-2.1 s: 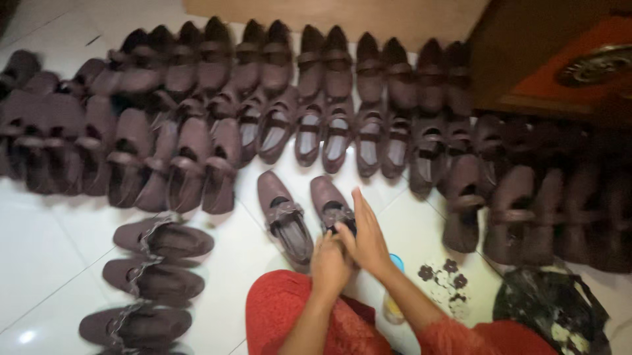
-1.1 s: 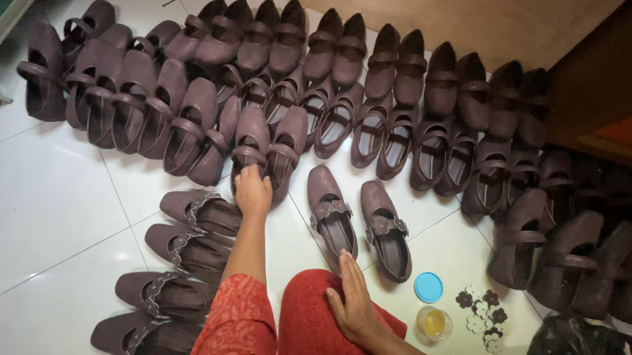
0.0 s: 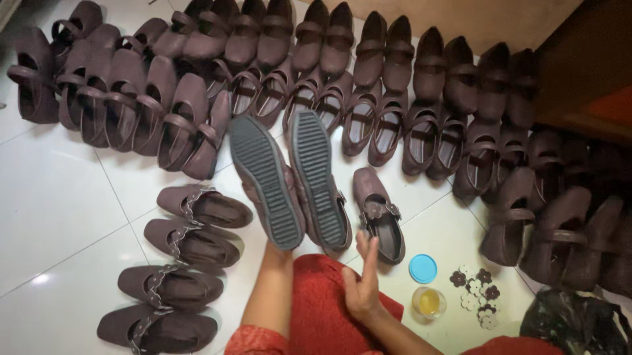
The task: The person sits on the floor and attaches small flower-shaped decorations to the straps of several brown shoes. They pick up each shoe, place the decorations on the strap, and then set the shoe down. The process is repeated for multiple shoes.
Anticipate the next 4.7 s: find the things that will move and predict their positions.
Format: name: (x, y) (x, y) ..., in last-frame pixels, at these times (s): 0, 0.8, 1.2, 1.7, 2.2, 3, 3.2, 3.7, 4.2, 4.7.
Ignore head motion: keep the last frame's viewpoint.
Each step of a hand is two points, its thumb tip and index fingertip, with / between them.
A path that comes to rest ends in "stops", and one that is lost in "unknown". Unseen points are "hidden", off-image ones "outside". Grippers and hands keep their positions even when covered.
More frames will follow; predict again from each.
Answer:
plain brown strap shoe: (318, 179) (348, 205) (350, 206) (296, 190) (282, 198) (267, 199) (282, 198) (307, 211) (345, 191) (350, 192)
plain brown strap shoe: (267, 182) (302, 206) (304, 207) (319, 197) (357, 187) (407, 165) stops
brown shoe with flower-decorated strap: (204, 206) (204, 206) (204, 206) (204, 206) (204, 206) (204, 206) (204, 206) (202, 204) (211, 217) (265, 203)
left hand: (259, 170)/(280, 160) (293, 190)/(313, 175) (294, 180)/(314, 161) (312, 202)/(309, 192) (291, 200)/(296, 212) (295, 206)/(294, 201) (310, 212)/(300, 201) (256, 208)/(221, 200) (177, 254)/(193, 232) (220, 256)/(248, 220)
right hand: (346, 267)/(376, 236) (351, 260)/(401, 223) (353, 261)/(396, 224) (315, 259)/(364, 216) (375, 216)/(406, 186) (311, 248)/(336, 197) (315, 239)/(345, 196) (341, 228)/(370, 194) (362, 208)/(395, 187) (357, 219)/(393, 191)

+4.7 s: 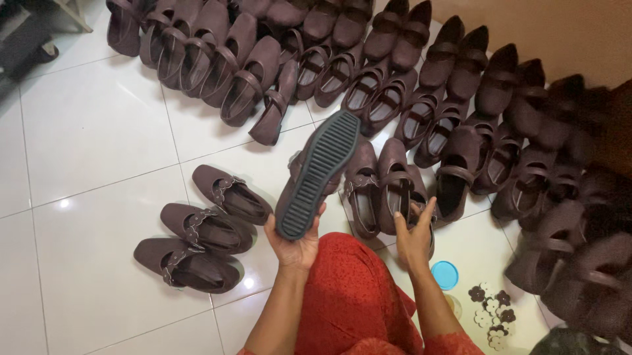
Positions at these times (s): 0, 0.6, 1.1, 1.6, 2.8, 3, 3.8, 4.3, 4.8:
plain brown strap shoe: (397, 185) (396, 184) (410, 183) (536, 206) (461, 219) (446, 212) (446, 215) (447, 216) (456, 219)
plain brown strap shoe: (457, 173) (457, 173) (457, 173) (457, 173) (397, 183) (387, 185) (289, 179) (288, 177) (254, 185)
brown shoe with flower-decorated strap: (316, 176) (328, 177) (321, 162) (320, 169) (320, 169) (320, 169) (320, 169) (320, 170) (285, 179)
left hand: (271, 212)/(300, 187) (294, 210)/(313, 194) (352, 195)/(335, 199) (419, 218)/(409, 197) (359, 197)/(387, 185) (351, 199)/(377, 187) (316, 193)/(313, 192) (328, 180)/(307, 185) (273, 212)/(262, 212)
right hand: (397, 212)/(439, 195) (383, 222)/(428, 194) (387, 232)/(406, 203) (477, 243)/(526, 232) (491, 270)/(513, 241) (483, 262)/(497, 232) (466, 257)/(498, 231) (465, 261)/(499, 235) (472, 265)/(509, 235)

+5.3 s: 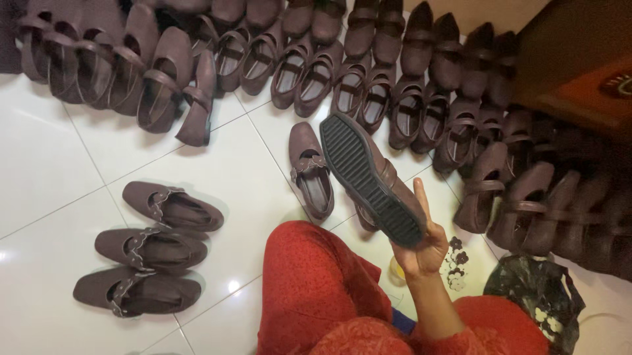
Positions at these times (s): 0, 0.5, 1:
plain brown strap shoe: (373, 179) (346, 168) (237, 165)
plain brown strap shoe: (152, 297) outside outside
brown shoe with flower-decorated strap: (172, 273) outside outside
left hand: (160, 281)/(145, 288) (206, 234)/(186, 230) (221, 214)/(210, 208)
right hand: (432, 224)/(414, 181) (403, 206)/(383, 168) (250, 217)/(242, 166)

